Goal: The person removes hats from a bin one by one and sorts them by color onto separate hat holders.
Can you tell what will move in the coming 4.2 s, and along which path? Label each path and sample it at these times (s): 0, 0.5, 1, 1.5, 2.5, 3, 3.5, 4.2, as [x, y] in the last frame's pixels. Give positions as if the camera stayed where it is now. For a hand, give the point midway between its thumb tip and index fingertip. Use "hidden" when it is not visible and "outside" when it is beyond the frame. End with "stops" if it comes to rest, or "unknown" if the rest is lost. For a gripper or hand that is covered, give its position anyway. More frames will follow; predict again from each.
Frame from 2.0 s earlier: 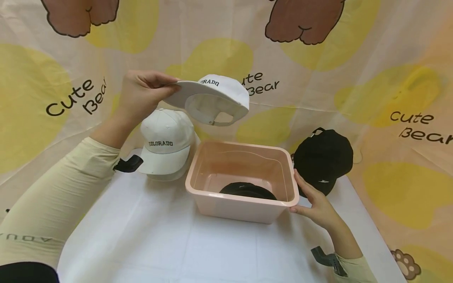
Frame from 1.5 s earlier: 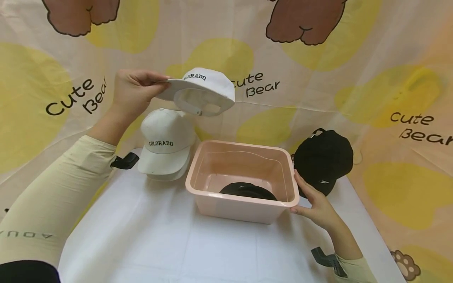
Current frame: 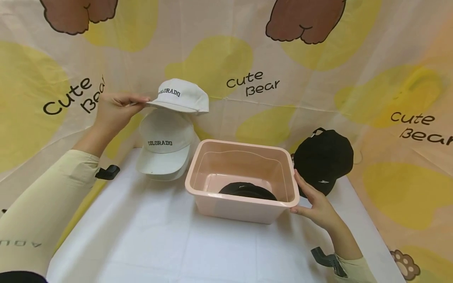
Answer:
white Colorado baseball cap: [180, 95] [175, 107] [171, 114] [168, 119] [163, 131] [163, 136] stops
left hand: [144, 102] [135, 114] [132, 128] [132, 135] [133, 158] [139, 168] stops

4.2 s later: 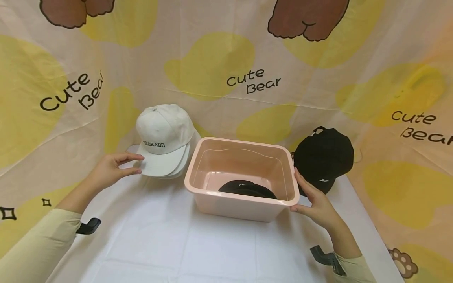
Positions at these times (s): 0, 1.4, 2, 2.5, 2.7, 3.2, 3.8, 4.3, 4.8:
left hand: [139, 167] [163, 167] [179, 178] [187, 181] stops
right hand: [290, 191] [290, 191] [290, 191] [291, 191] [290, 191] [295, 189] [286, 171] [263, 165] [253, 179]

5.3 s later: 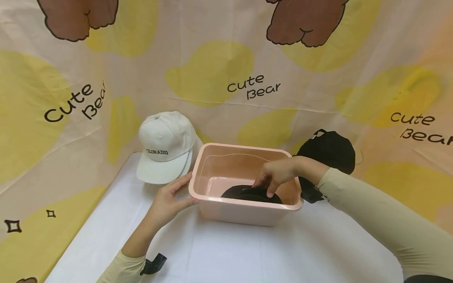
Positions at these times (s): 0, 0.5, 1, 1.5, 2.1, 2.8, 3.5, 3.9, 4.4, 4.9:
black Colorado baseball cap: [251, 194] [253, 192] [256, 186] [255, 172] [262, 154] [290, 126] [325, 104] [334, 107] [341, 105] [334, 123]
right hand: [258, 196] [261, 186] [265, 171] [274, 151] [297, 132] [340, 112] [380, 99] [378, 106] [382, 110] [371, 130]

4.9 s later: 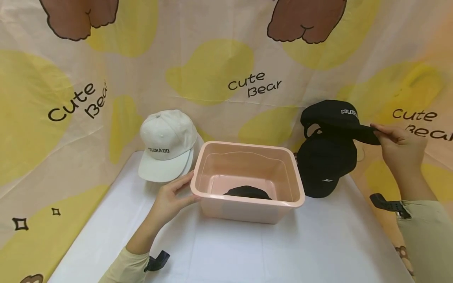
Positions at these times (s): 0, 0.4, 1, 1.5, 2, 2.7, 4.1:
black Colorado baseball cap: [335, 120] [330, 130] [331, 139] [330, 145] [330, 152] stops
right hand: [373, 126] [368, 141] [368, 153] [361, 164] [354, 175] [353, 179] [316, 144]

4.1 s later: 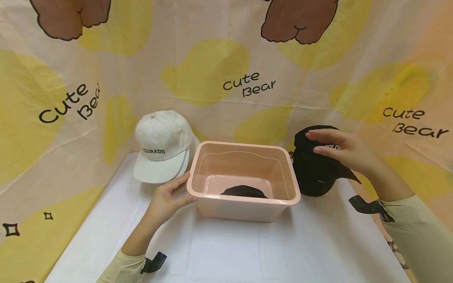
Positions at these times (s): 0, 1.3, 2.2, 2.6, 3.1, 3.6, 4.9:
plain black baseball cap: [243, 192] [243, 192] [243, 192] [243, 192] [242, 192] [244, 192] [244, 167]
right hand: [310, 142] [258, 151] [241, 177] [240, 187] [242, 193] [246, 195] [263, 150]

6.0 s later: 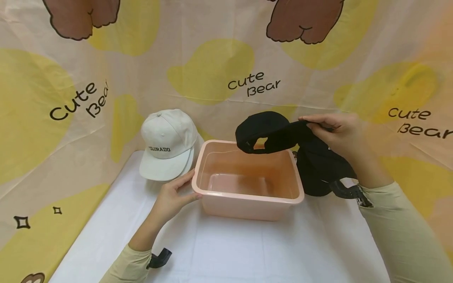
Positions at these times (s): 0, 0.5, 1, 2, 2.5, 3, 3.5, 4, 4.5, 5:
plain black baseball cap: [268, 132] [293, 108] [318, 101] [328, 118] [327, 125] [327, 131] [328, 135] [329, 142] stops
right hand: [304, 123] [331, 101] [358, 94] [362, 117] [361, 134] [359, 143] [359, 151] [358, 161] [355, 165] [354, 167]

